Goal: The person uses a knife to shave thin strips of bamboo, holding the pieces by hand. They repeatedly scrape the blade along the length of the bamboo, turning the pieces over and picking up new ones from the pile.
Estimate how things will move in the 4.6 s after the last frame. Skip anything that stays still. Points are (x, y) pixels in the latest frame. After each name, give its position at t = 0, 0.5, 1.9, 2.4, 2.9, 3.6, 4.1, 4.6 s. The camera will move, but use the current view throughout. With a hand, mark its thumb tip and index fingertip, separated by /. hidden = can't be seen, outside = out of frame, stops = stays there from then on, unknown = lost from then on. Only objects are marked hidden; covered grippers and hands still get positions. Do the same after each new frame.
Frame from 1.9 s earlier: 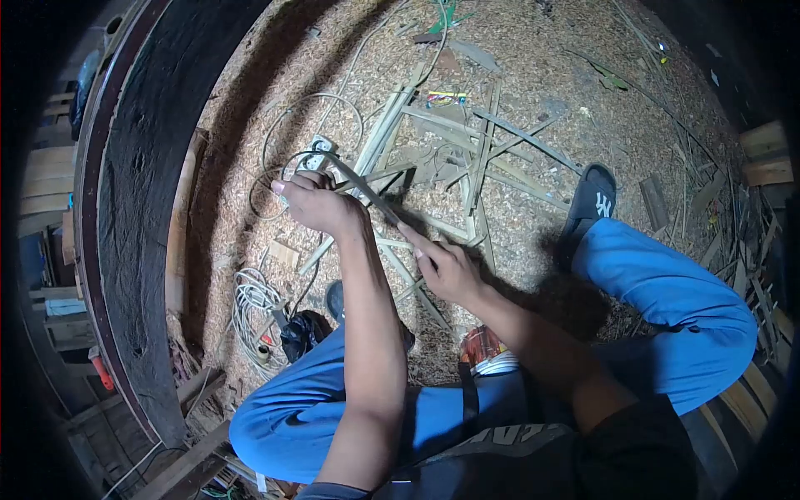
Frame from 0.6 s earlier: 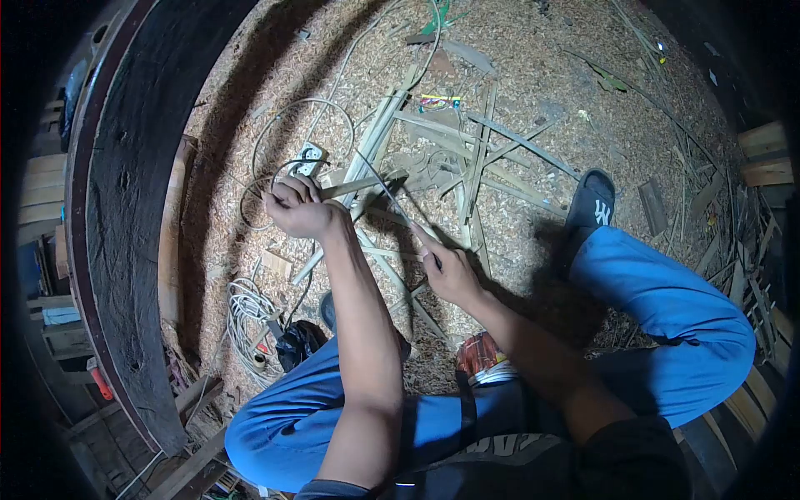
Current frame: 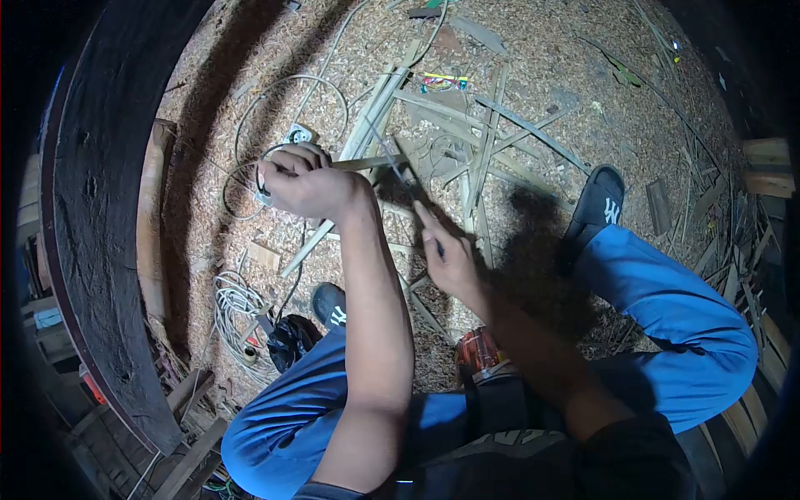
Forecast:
large knife with black handle: (412, 194) (371, 204) (407, 202) (409, 204) (415, 207) (382, 208) (385, 212) (363, 224)
flat bamboo strip: (344, 166) (341, 175) (337, 182) (340, 177) (346, 176) (344, 181) (337, 193) (338, 195)
left hand: (265, 156)/(296, 169) (253, 176)/(271, 184) (256, 184)/(270, 198) (261, 175)/(282, 184) (252, 180)/(285, 190) (251, 177)/(283, 199) (245, 198)/(277, 216) (253, 206)/(278, 218)
right hand: (430, 232)/(423, 199) (409, 249)/(399, 215) (427, 242)/(418, 211) (427, 240)/(419, 208) (432, 244)/(423, 214) (409, 250)/(400, 214) (413, 257)/(401, 220) (399, 266)/(384, 232)

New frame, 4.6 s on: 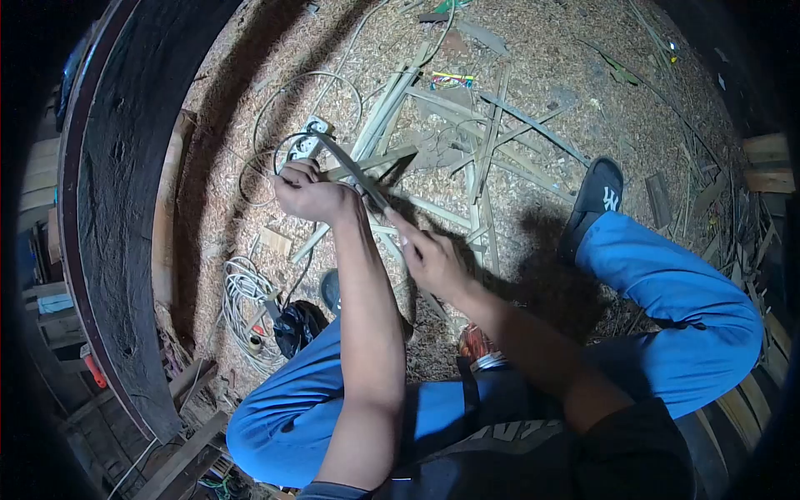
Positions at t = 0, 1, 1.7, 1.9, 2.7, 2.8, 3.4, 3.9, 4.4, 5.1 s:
large knife with black handle: (375, 197) (433, 176) (417, 170) (407, 173) (417, 175) (420, 167) (427, 175) (488, 155) (531, 141) (597, 141)
flat bamboo strip: (354, 167) (390, 142) (385, 140) (367, 144) (368, 146) (363, 147) (371, 145) (355, 183) (345, 213) (395, 157)
left hand: (275, 174)/(297, 185) (333, 114)/(365, 135) (324, 113)/(353, 137) (294, 129)/(322, 147) (301, 126)/(331, 147) (293, 131)/(324, 147) (303, 127)/(335, 146) (221, 214)/(255, 223) (197, 265)/(230, 272) (229, 226)/(254, 207)
right hand: (407, 239)/(394, 204) (444, 199)/(442, 184) (437, 197)/(430, 169) (431, 204)/(423, 173) (438, 209)/(429, 179) (438, 199)/(431, 169) (442, 208)/(437, 179) (467, 168)/(469, 179) (497, 161)/(493, 168) (567, 127)/(559, 129)

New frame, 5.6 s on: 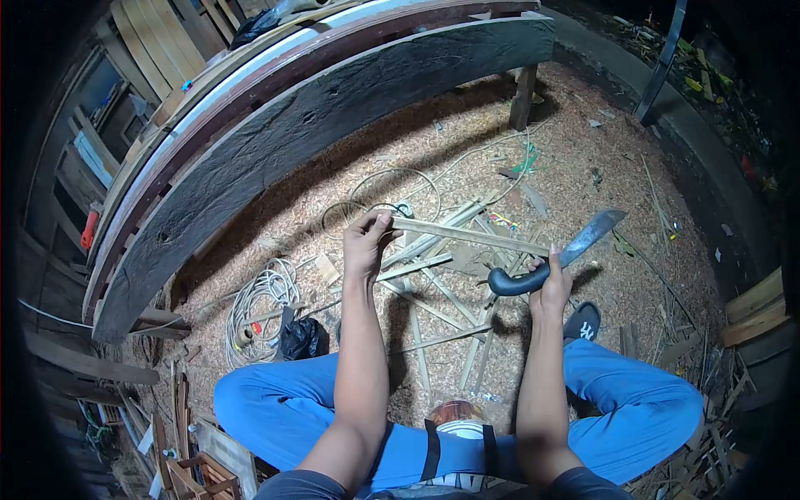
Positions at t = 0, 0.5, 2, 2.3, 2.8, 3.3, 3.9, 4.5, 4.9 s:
large knife with black handle: (565, 256) (551, 256) (539, 261) (552, 262) (553, 278) (528, 282) (523, 283) (524, 263) (517, 261)
flat bamboo strip: (465, 235) (458, 238) (413, 223) (429, 215) stops
flat bamboo strip: (474, 346) (474, 346) (474, 346) (474, 346) (474, 346) (474, 346) (472, 343) (444, 251) (433, 239)
left hand: (383, 209)/(390, 209) (385, 216)/(389, 218) (380, 253)/(380, 256) (403, 252)/(405, 258) (448, 271)/(444, 273) (481, 290)/(480, 291) (485, 290)/(481, 292) (440, 223)/(432, 214) (411, 204)/(419, 207)
right hand: (556, 243)/(551, 248) (543, 242)/(538, 248) (526, 255)/(523, 257) (541, 270)/(540, 268) (543, 289)/(544, 288) (522, 297)/(519, 297) (517, 298)/(515, 298) (518, 281)/(514, 279) (514, 282)/(509, 280)

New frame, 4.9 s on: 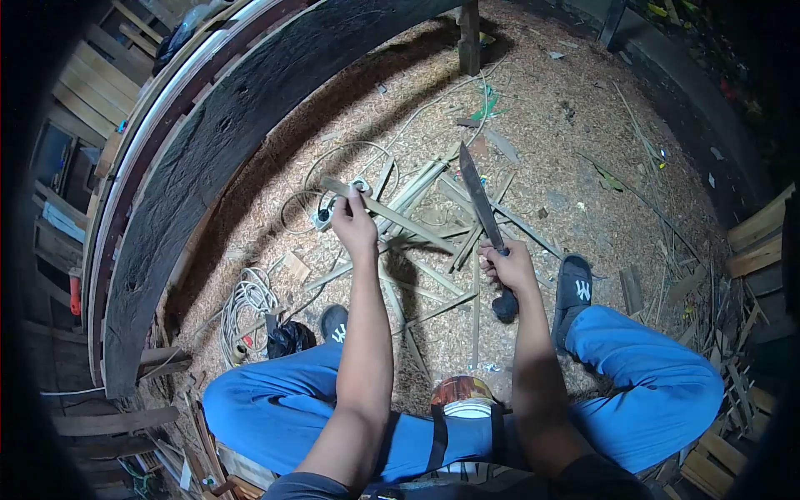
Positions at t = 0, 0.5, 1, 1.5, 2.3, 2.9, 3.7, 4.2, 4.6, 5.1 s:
large knife with black handle: (488, 222) (458, 250) (431, 247) (423, 241) (408, 238) (395, 240) (407, 239) (414, 245) (419, 245) (429, 248)
flat bamboo strip: (390, 215) (371, 210) (380, 204) (379, 209) (390, 209) stops
left hand: (350, 186)/(362, 187) (325, 198)/(331, 188) (319, 201)/(343, 188) (308, 197)/(329, 202) (322, 190)/(345, 208) stops
right hand: (488, 247)/(483, 244) (457, 262)/(458, 259) (429, 272)/(433, 254) (423, 270)/(430, 248) (417, 264)/(424, 275) (405, 273)/(418, 278) (416, 269)/(427, 276) (420, 274)/(433, 277) (426, 273)/(436, 274) (430, 273)/(440, 284)

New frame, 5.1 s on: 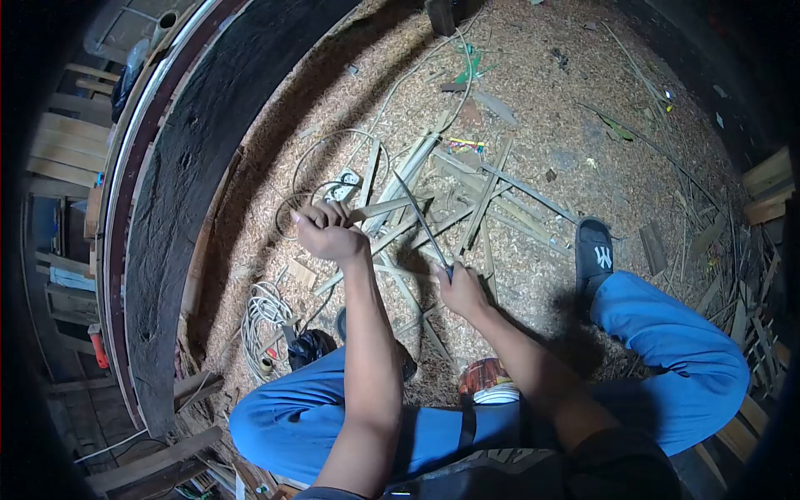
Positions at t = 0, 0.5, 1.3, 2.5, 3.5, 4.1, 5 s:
large knife with black handle: (431, 237) (440, 241) (423, 247) (413, 245) (441, 240) (432, 242) (449, 244)
right hand: (436, 266)/(450, 274) (439, 261)/(452, 267) (428, 257)/(434, 269) (425, 276)/(437, 273) (443, 261)/(454, 270) (445, 265)/(455, 274) (452, 268)/(460, 279)

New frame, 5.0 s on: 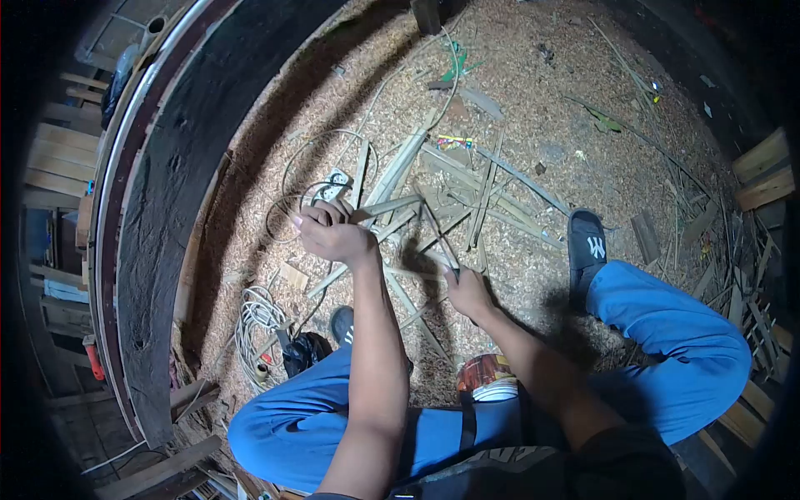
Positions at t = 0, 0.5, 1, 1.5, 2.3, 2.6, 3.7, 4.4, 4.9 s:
large knife with black handle: (441, 240) (412, 241) (391, 242) (395, 241) (402, 246) (409, 247) (443, 246) (388, 240) (410, 243)
left hand: (291, 209)/(323, 219) (288, 203)/(322, 216) (278, 216)/(311, 229) (277, 219)/(308, 230) (276, 219)/(307, 231) (280, 219)/(312, 231) (280, 208)/(314, 219) (285, 198)/(308, 216) (298, 192)/(319, 215)
right hand: (445, 264)/(453, 275) (423, 264)/(429, 262) (408, 275)/(421, 272) (409, 272)/(422, 276) (421, 267)/(431, 279) (425, 270)/(436, 278) (434, 255)/(443, 273) (402, 269)/(412, 272) (419, 265)/(430, 273)

